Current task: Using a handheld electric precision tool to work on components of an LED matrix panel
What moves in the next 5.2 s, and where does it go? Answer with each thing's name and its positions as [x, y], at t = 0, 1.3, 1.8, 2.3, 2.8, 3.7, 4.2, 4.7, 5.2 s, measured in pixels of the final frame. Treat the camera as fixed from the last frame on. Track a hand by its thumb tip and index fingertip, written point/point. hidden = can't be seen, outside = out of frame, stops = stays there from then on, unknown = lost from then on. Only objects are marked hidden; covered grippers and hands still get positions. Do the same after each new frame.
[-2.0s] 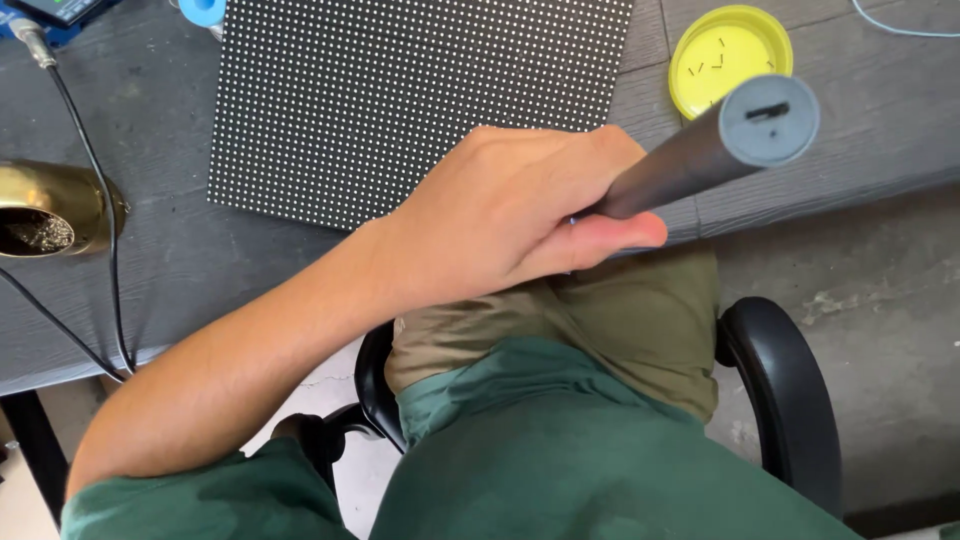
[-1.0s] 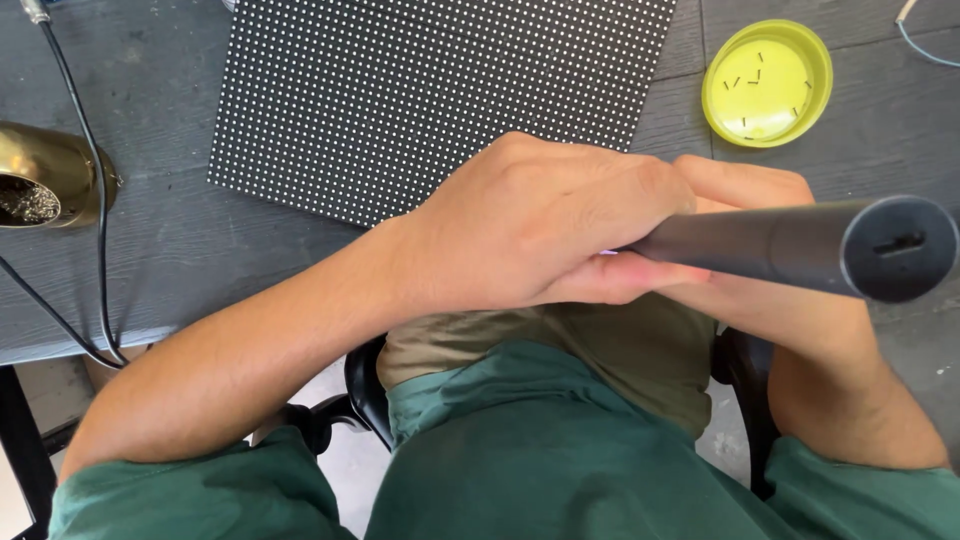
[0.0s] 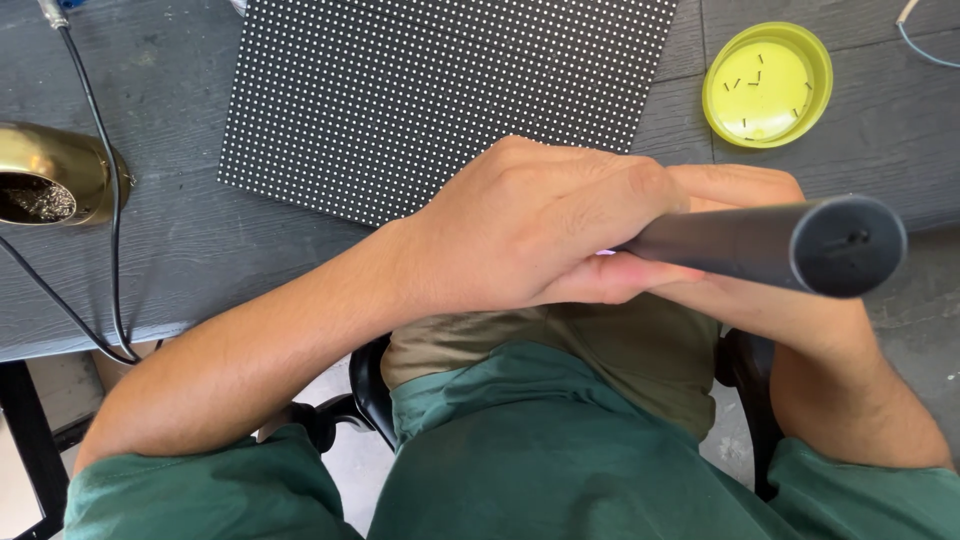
dark grey electric screwdriver: [727, 245] [701, 218] [604, 82] [633, 70] [671, 120] [774, 112] [779, 120] [772, 124] [771, 145]
left hand: [680, 268]/[701, 205] [668, 277]/[688, 193] [643, 155]/[631, 136] [668, 157]/[653, 126] [686, 192]/[674, 138] [725, 197]/[678, 155] [716, 205]/[671, 155] [714, 205]/[671, 158] [714, 214]/[673, 169]
right hand: [615, 260]/[658, 257] [609, 246]/[682, 260] [767, 103]/[793, 115] [793, 90]/[800, 86] [678, 193]/[681, 190] [651, 206]/[700, 231] [659, 207]/[699, 236] [650, 209]/[673, 232] [639, 208]/[684, 225]

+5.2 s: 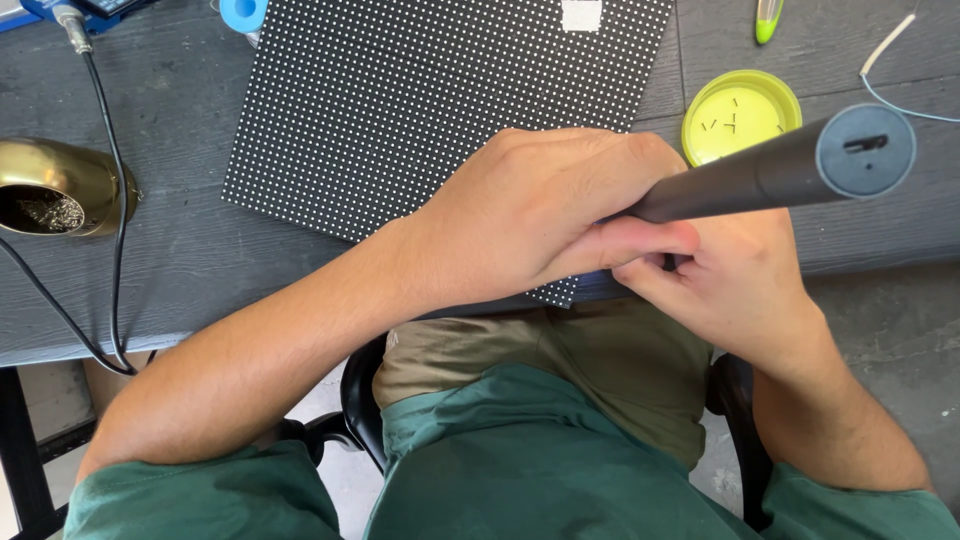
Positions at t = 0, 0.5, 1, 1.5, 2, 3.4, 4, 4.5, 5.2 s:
dark grey electric screwdriver: [732, 183] [716, 180] [697, 176] [626, 101] [613, 96] [608, 119] [629, 116] [634, 134] [633, 133]
left hand: [680, 243]/[648, 202] [673, 243]/[658, 193] [668, 239]/[647, 197] [629, 180]/[582, 158] [626, 157]/[579, 142] [599, 200]/[577, 186] [593, 200]/[586, 165] [597, 211]/[588, 172] [597, 214]/[590, 171]
right hand: [624, 235]/[666, 253] [616, 234]/[654, 265] [608, 233]/[649, 260] [642, 203]/[649, 198] [760, 111]/[776, 135] [602, 231]/[606, 222] [599, 222]/[638, 237] [599, 226]/[650, 247] [598, 226]/[648, 251]

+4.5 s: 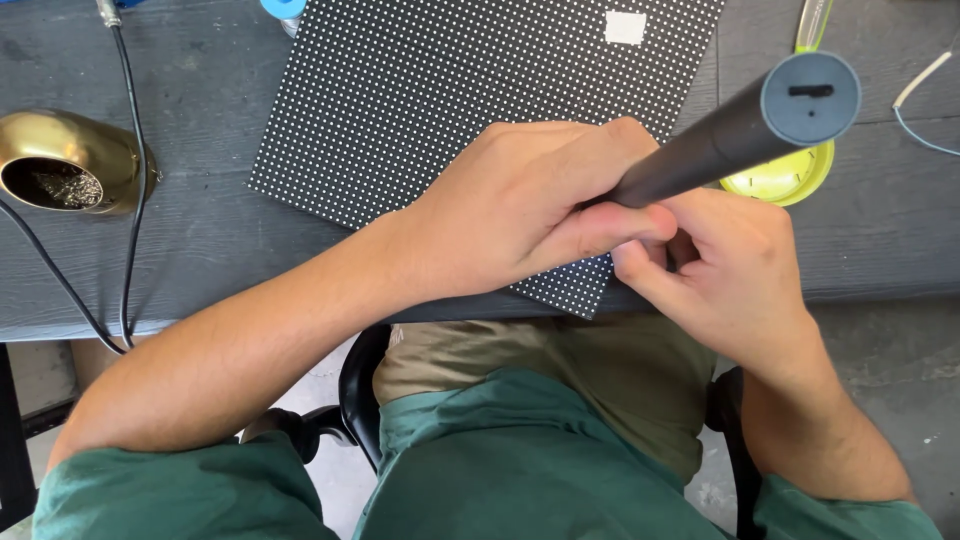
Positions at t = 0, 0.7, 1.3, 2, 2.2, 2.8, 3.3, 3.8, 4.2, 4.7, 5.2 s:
dark grey electric screwdriver: [698, 153] [697, 152] [690, 148] [654, 125] [636, 120] [587, 103] [567, 91] [577, 98] [582, 103] [615, 117] [603, 101]
left hand: [657, 228]/[640, 187] [656, 231]/[642, 186] [655, 226]/[631, 189] [642, 212]/[624, 192] [637, 215]/[632, 193] [616, 173]/[611, 163] [595, 148]/[582, 143] [602, 154]/[578, 150] [602, 159]/[569, 160] [612, 198]/[578, 180] [599, 195]/[573, 181]
right hand: [630, 239]/[682, 263] [629, 239]/[680, 268] [628, 238]/[677, 265] [617, 236]/[625, 241] [607, 236]/[631, 250] [599, 219]/[613, 229] [795, 142]/[814, 148] [731, 203]/[752, 201] [668, 213]/[678, 223] [622, 221]/[628, 220] [607, 229]/[615, 217]

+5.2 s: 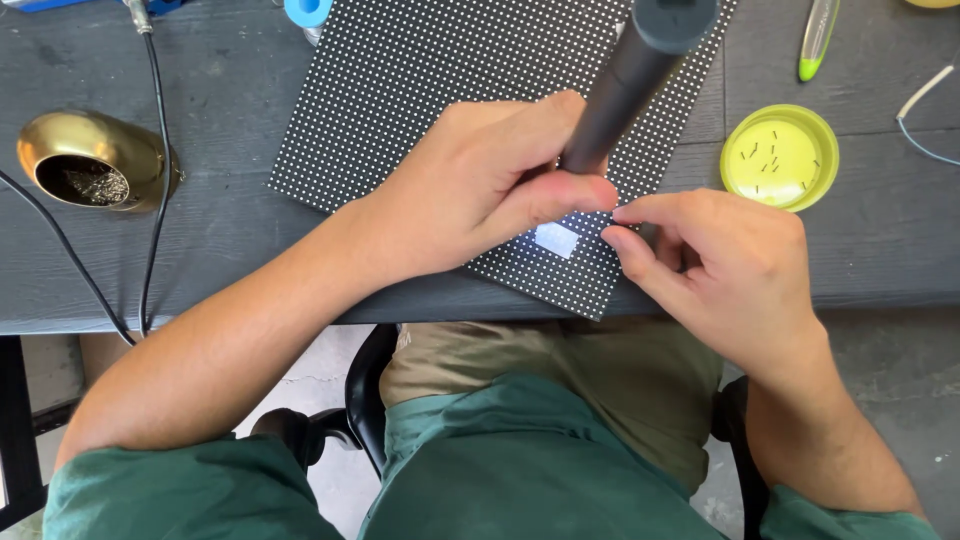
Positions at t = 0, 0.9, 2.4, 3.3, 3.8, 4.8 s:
dark grey electric screwdriver: [615, 105] [623, 120] [611, 113] [506, 72] [515, 66] [465, 114]
left hand: [610, 194]/[584, 182] [610, 198]/[574, 183] [605, 197]/[560, 184] [543, 115]/[538, 112] [545, 119]/[513, 109] [518, 163]/[530, 192]
right hand: [615, 231]/[623, 220] [588, 280]/[591, 231] [590, 234]/[600, 217] [552, 209]/[564, 199] [627, 170]/[646, 184] [738, 224]/[752, 225]

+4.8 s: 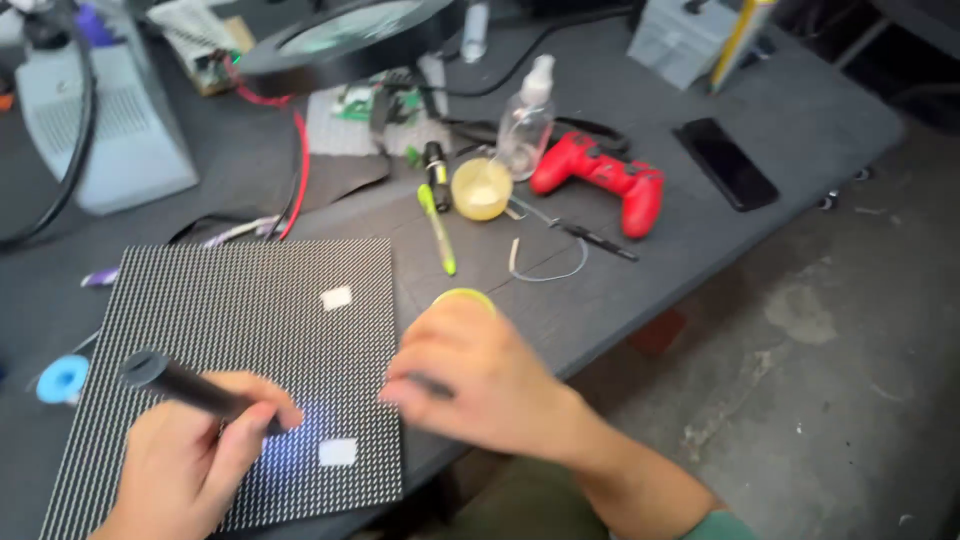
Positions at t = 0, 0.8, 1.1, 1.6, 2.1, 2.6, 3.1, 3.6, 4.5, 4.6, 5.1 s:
dark grey electric screwdriver: [207, 396] [213, 369] [225, 352] [239, 347] [243, 339] [229, 343] [130, 352] [130, 356] [133, 360] [138, 358] [161, 352]
left hand: [264, 408]/[290, 420] [265, 389]/[282, 397] [252, 392]/[244, 396] [242, 395]/[232, 391] [246, 391]/[237, 380] [225, 396]/[227, 384] [150, 381]/[166, 379] [155, 377]/[154, 380] [155, 387]/[149, 397] [164, 386]/[152, 393] [184, 401]/[168, 401]
right hand: [382, 383]/[398, 377] [300, 432]/[314, 403] [297, 437]/[305, 415] [299, 430]/[308, 408] [301, 426]/[308, 405] [293, 428]/[301, 403] [246, 419]/[250, 397] [255, 408]/[260, 402] [265, 402]/[263, 399] [265, 403]/[263, 398] [249, 419]/[255, 404]

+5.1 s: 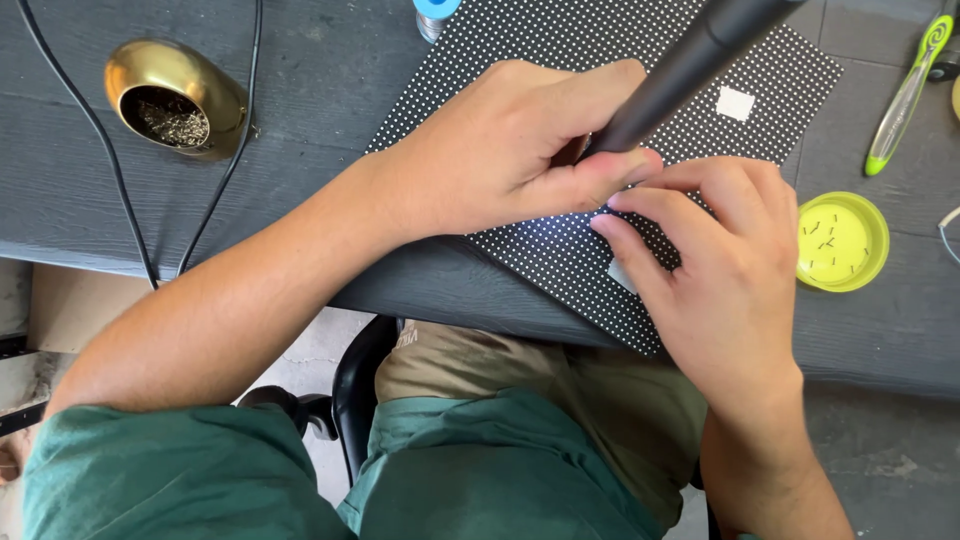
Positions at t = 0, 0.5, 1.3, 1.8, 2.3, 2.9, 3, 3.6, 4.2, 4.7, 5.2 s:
dark grey electric screwdriver: [669, 83] [661, 91] [647, 96] [645, 106] [638, 119] [639, 122] [640, 122] [628, 110] [618, 114] [623, 178] [616, 178]
small white piece of tape: [619, 273] [619, 273] [619, 273] [619, 273] [619, 273] [619, 273] [619, 273] [618, 270] [629, 276] [668, 306] [639, 271]
left hand: [646, 166]/[609, 147] [653, 168]/[614, 152] [644, 171]/[601, 157] [652, 162]/[604, 142] [658, 162]/[599, 155] [659, 162]/[592, 162] [662, 163]/[593, 162] [655, 151]/[627, 151] [637, 134]/[602, 126] [589, 199]/[561, 186] [583, 201]/[553, 183]
right hand: [602, 212]/[621, 202] [620, 216]/[635, 222] [778, 286]/[819, 269] [600, 334]/[635, 284] [610, 332]/[644, 282] [613, 336]/[659, 281] [612, 338]/[659, 278] [629, 254]/[628, 244] [662, 277]/[663, 279] [680, 281]/[682, 285] [652, 250]/[658, 243]

